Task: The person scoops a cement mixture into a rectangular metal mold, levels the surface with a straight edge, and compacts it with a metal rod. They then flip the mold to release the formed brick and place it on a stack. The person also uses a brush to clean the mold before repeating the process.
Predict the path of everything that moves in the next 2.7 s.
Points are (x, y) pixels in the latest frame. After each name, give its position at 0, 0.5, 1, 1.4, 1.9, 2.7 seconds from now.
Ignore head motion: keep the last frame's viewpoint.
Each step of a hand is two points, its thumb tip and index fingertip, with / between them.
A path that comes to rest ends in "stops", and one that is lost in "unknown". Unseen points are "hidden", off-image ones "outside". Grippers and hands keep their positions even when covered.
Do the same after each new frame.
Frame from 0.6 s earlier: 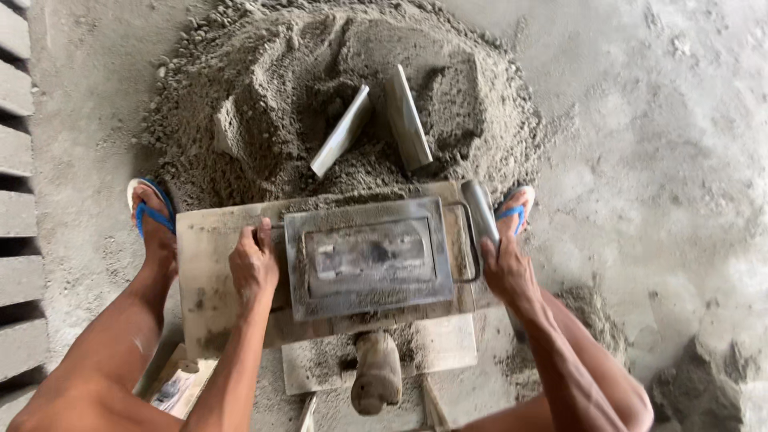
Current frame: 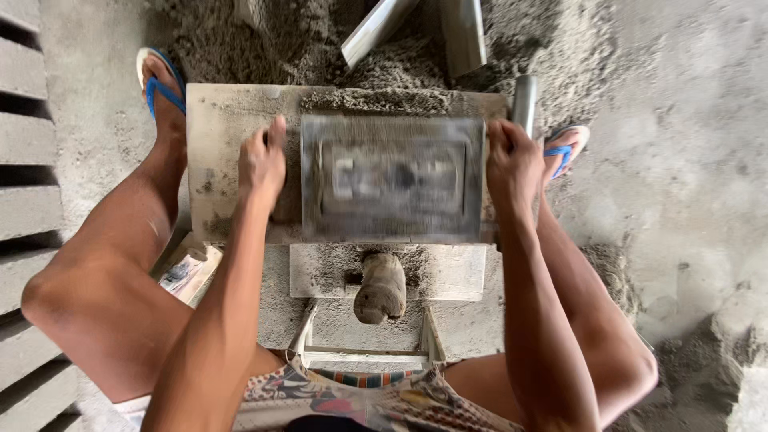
rectangular metal mold with handles: (392, 176) (391, 105) (401, 325) (402, 310) (395, 274) (407, 286)
cement brick topped with a metal plate: (394, 176) (392, 91) (401, 331) (402, 327) (388, 339) (400, 311)
left hand: (281, 134)/(280, 152) (282, 42)/(282, 79) (300, 261)/(297, 289) (301, 264)/(302, 288) (312, 260)/(313, 272) (419, 355)/(410, 309)
right hand: (492, 132)/(485, 140) (497, 69)/(493, 76) (521, 288)/(504, 301) (515, 273)/(504, 287) (481, 265)/(479, 261) (460, 363)/(472, 323)

